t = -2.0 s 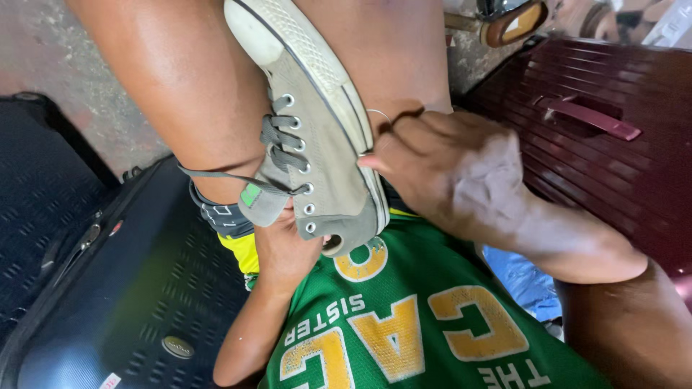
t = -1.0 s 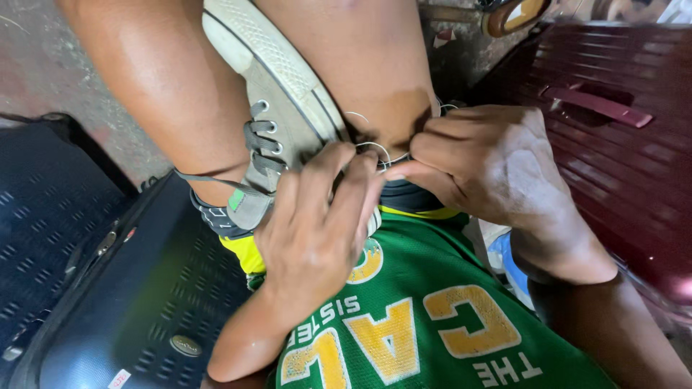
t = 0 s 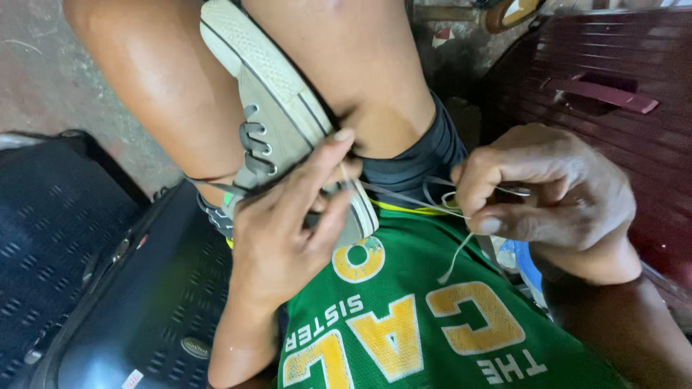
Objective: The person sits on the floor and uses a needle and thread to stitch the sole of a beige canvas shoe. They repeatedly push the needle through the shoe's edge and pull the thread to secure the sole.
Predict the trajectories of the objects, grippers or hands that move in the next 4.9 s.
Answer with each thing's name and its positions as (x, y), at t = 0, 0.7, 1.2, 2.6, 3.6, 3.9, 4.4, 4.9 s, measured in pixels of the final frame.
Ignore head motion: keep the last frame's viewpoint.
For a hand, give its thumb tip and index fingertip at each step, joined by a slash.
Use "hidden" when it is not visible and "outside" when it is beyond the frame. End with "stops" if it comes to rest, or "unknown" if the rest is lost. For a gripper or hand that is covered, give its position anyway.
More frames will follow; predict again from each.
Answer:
beige canvas sneaker: (290, 125) (266, 106) (256, 90) (264, 137) (281, 141) (280, 142) (278, 139) (265, 133)
stitching awl with wooden handle: (517, 192) hidden hidden (344, 159) (402, 150) (467, 101) (379, 125) (291, 148)
white sewing thread: (432, 203) (366, 96) (353, 81) (332, 153) (358, 167) (374, 131) (348, 158) (292, 104)
left hand: (340, 196)/(324, 138) (368, 193)/(287, 106) (393, 214)/(286, 83) (189, 251)/(210, 277) (274, 208)/(270, 209) (272, 213)/(257, 247) (288, 211)/(271, 187) (290, 209)/(266, 187)

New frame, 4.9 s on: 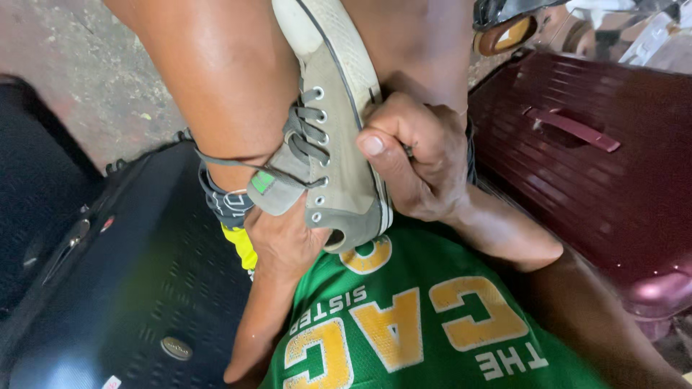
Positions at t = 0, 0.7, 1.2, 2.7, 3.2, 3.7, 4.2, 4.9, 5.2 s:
beige canvas sneaker: (337, 125) (363, 135) (394, 121) (341, 137) (329, 175) (350, 158) (353, 132) (354, 119) (345, 122)
stitching awl with wooden handle: (407, 149) (420, 150) (427, 151) hidden (389, 173) (418, 174) (428, 156) (436, 137) (438, 138)
white sewing thread: (373, 99) (449, 138) (494, 128) (251, 226) (245, 241) (239, 257) (389, 151) (395, 146) (400, 146)
left hand: (335, 206)/(317, 180) (362, 204)/(353, 169) (361, 185)/(352, 143) (233, 245)/(255, 252) (316, 258)/(313, 242) (274, 278)/(290, 273) (341, 218)/(343, 189) (354, 188)/(350, 172) (353, 189)/(352, 172)
right hand: (364, 134)/(375, 144) (523, 119)/(505, 109) (444, 160)/(436, 139) (413, 163)/(404, 161) (401, 178)/(396, 165) (420, 181)/(416, 169) (437, 169)/(439, 154) (450, 152)/(451, 135) (412, 157)/(421, 150)

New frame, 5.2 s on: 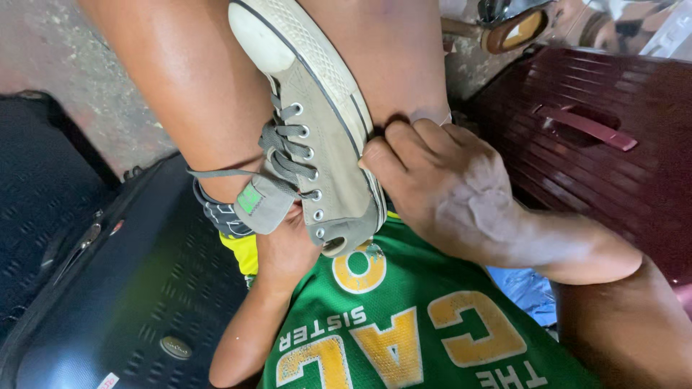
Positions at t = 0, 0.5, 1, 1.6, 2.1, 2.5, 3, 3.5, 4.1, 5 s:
beige canvas sneaker: (316, 132) (313, 135) (328, 129) (328, 129) (340, 124) (336, 126) (346, 140) (322, 142) (319, 145) (320, 137)
stitching awl with wooden handle: (402, 150) (411, 150) (438, 184) (425, 191) (424, 187) (422, 184) (420, 179) (414, 178) (400, 173) (416, 180)
white sewing thread: (378, 155) (386, 153) (410, 160) (393, 189) (425, 130) (416, 149) (397, 181) (379, 169) (380, 155) (385, 151)
left hand: (331, 199)/(331, 182) (308, 214)/(323, 210) (402, 218)/(395, 201) (387, 208)/(398, 159) (431, 206)/(404, 123) (423, 207)/(386, 119) (356, 256)/(360, 239) (315, 219)/(303, 201) (205, 245)/(201, 249) (305, 214)/(297, 218)
right hand: (381, 169)/(390, 161) (406, 153)/(467, 156) (438, 193)/(478, 180) (431, 202)/(431, 182) unknown

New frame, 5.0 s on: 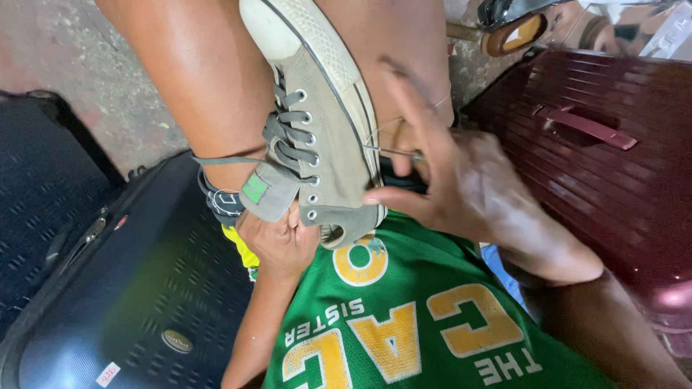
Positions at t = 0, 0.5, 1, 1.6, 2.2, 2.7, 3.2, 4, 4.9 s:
beige canvas sneaker: (320, 121) (319, 125) (317, 119) (311, 116) (333, 110) (336, 109) (328, 107) (316, 124) (316, 124)
stitching awl with wooden handle: (413, 156) (407, 147) (404, 135) (373, 90) (387, 135) (392, 132) (379, 125) (352, 138) (389, 143)
white sewing thread: (384, 138) (386, 150) (413, 87) (213, 187) (418, 98) (418, 98) (418, 98) (408, 105) (406, 114)
left hand: (305, 199)/(297, 202) (295, 190)/(290, 206) (312, 206)/(297, 175) (289, 204)/(291, 186) (328, 174)/(311, 137) (332, 173)/(315, 136) (344, 172)/(335, 148) (268, 228)/(278, 217) (249, 249)/(258, 246)
right hand: (372, 200)/(391, 75) (369, 187)/(393, 118) (368, 147)/(379, 156) (383, 113)/(371, 123) (416, 148)/(400, 126) (423, 146)/(402, 120) (419, 161)/(391, 122) (384, 165)/(361, 146) (400, 155)/(388, 133)

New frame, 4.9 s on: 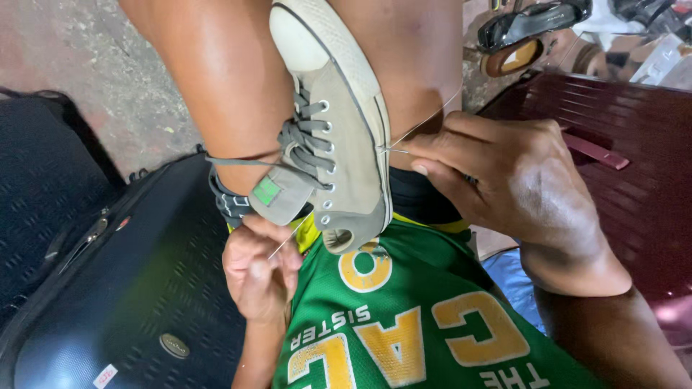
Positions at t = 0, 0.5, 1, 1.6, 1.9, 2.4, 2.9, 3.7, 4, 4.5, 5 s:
beige canvas sneaker: (337, 130) (334, 128) (335, 123) (340, 134) (342, 134) (339, 133) (337, 138) (382, 115) (395, 113) (385, 119) (371, 114)
stitching awl with wooden handle: (407, 152) (408, 144) (408, 130) (404, 143) (405, 148) (396, 149) (412, 154) (421, 156) (424, 156) (461, 119) (489, 89)
white sewing thread: (417, 126) (379, 150) (376, 154) (373, 153) (378, 152) (439, 106) (393, 149) (433, 128) (385, 167) (420, 134) (421, 127)
left hand: (261, 252)/(270, 249) (328, 218)/(323, 185) (338, 192)/(337, 173) (344, 190)/(342, 169) (342, 192)/(340, 178) (338, 192)/(340, 178) (324, 197)/(330, 190) (415, 158)/(418, 151) (402, 178)/(396, 132) (445, 198)/(431, 106) (442, 192)/(408, 92)
right hand: (416, 164)/(406, 144) (423, 144)/(417, 139) (434, 129)/(433, 131) (426, 146)/(426, 146) (425, 163)/(418, 143) (392, 160)/(428, 160) (413, 164)/(450, 153) (431, 193)/(450, 168) (424, 176)/(444, 153) (491, 108)/(479, 98) (530, 43)/(521, 23)

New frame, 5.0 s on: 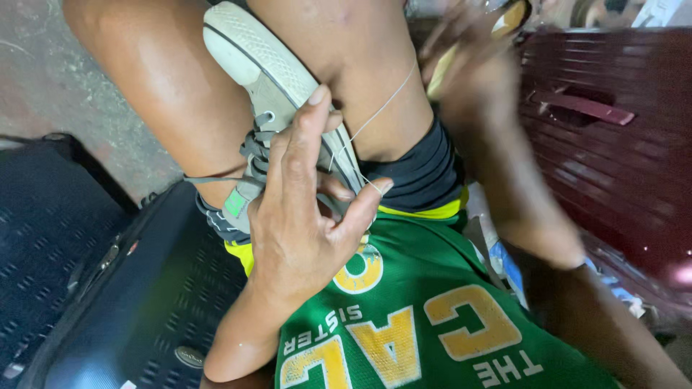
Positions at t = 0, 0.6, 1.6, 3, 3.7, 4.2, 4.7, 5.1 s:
beige canvas sneaker: (288, 119) (279, 125) (285, 142) (342, 128) (288, 162) (276, 136) (282, 135) (283, 128)
stitching awl with wooden handle: (443, 67) (353, 171) (360, 151) (421, 144) (361, 162) (352, 151) (344, 147) hidden
white sewing thread: (370, 119) (343, 184) (340, 153) (376, 177) (347, 149) (338, 132) (342, 125) (361, 114)
left hand: (385, 184)/(312, 92) (325, 215)/(300, 176) (252, 233)/(249, 222) (239, 272)/(230, 302) (293, 227)/(283, 213) (255, 207)/(254, 204) (295, 216)/(281, 185) (310, 192)/(290, 165)
right hand: (472, 12)/outside (378, 152)/(362, 112) (309, 171)/(319, 103) (365, 153)/(391, 102) (315, 183)/(317, 129) (310, 170)/(316, 107) (303, 171)/(311, 104) (336, 196)/(331, 80)

